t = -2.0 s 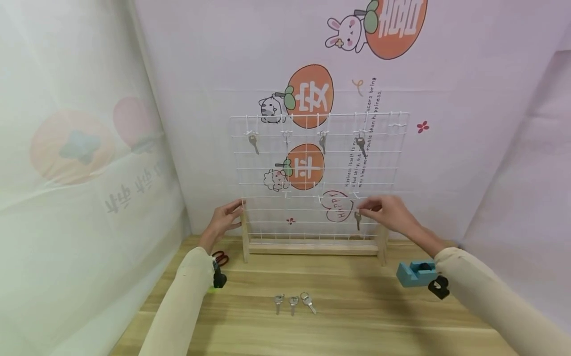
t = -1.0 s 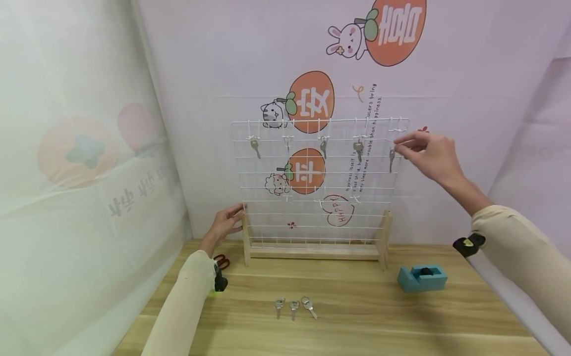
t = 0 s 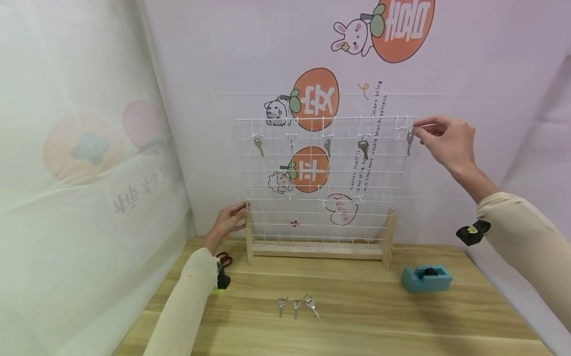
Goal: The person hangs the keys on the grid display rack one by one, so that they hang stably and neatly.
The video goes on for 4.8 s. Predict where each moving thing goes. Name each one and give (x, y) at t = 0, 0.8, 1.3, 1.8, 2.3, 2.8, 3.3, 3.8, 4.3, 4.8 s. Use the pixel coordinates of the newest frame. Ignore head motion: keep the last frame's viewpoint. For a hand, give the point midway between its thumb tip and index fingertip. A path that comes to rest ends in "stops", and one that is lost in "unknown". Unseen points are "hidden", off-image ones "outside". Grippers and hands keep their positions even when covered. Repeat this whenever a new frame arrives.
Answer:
right hand: (421, 126) (421, 127) (420, 136) (400, 170) (376, 216) (348, 250) (322, 271) (305, 283) (293, 291) (289, 294)

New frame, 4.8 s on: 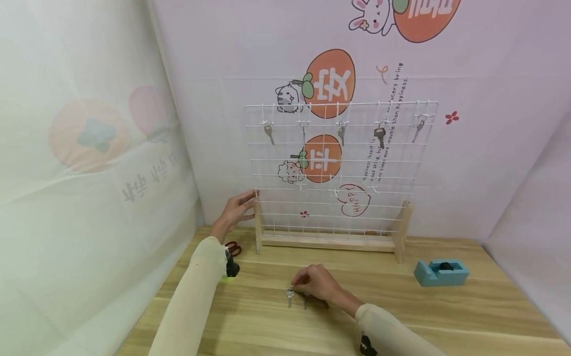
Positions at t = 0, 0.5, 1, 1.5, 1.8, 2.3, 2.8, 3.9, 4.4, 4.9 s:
silver key with ring: (290, 296) (290, 293) (300, 261) (302, 230) (302, 214) (302, 201) stops
right hand: (299, 287) (298, 283) (303, 254) (306, 222) (306, 204) (307, 190) (310, 189) (317, 242) (320, 270) (319, 289)

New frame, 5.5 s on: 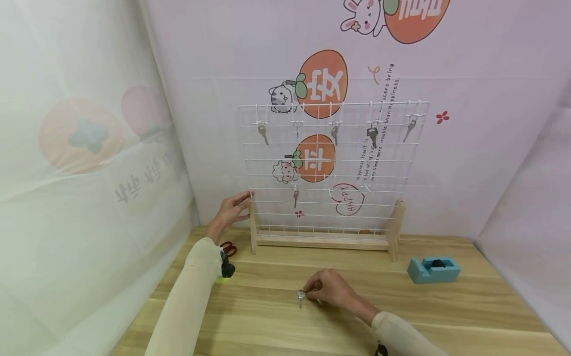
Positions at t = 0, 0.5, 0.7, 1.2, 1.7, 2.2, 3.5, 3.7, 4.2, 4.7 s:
silver key with ring: (301, 297) (300, 297) (300, 297) (305, 291) (316, 273) (329, 248) (331, 205) stops
right hand: (311, 294) (311, 294) (310, 294) (313, 282) (322, 266) (333, 241) (338, 195) (338, 196) (341, 203) (336, 224)

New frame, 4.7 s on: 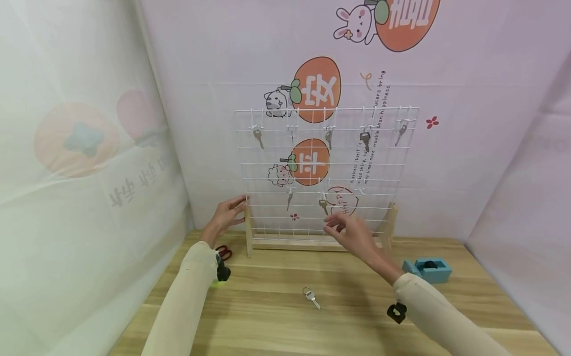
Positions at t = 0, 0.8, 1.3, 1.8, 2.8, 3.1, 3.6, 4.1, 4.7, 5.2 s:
silver key with large ring: (311, 298) (311, 298) (310, 296) (310, 296) (319, 289) (324, 283) (333, 271) (340, 258) (353, 244) (361, 233)
right hand: (330, 227) (318, 273) (315, 291) (315, 294) (324, 280) (330, 275) (340, 264) (348, 251) (360, 237) (369, 225)

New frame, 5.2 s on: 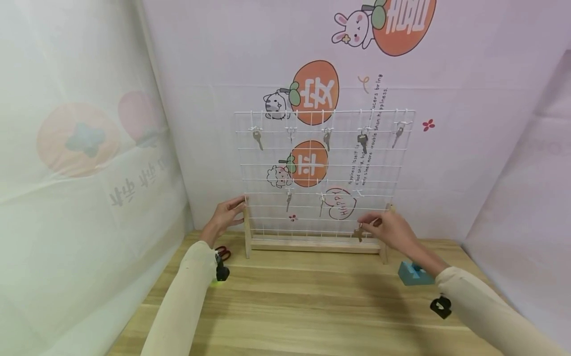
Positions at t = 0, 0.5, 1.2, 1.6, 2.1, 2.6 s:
silver key with large ring: (359, 233) (365, 214) (363, 203) (360, 203) stops
right hand: (366, 226) (372, 205) (371, 195) stops

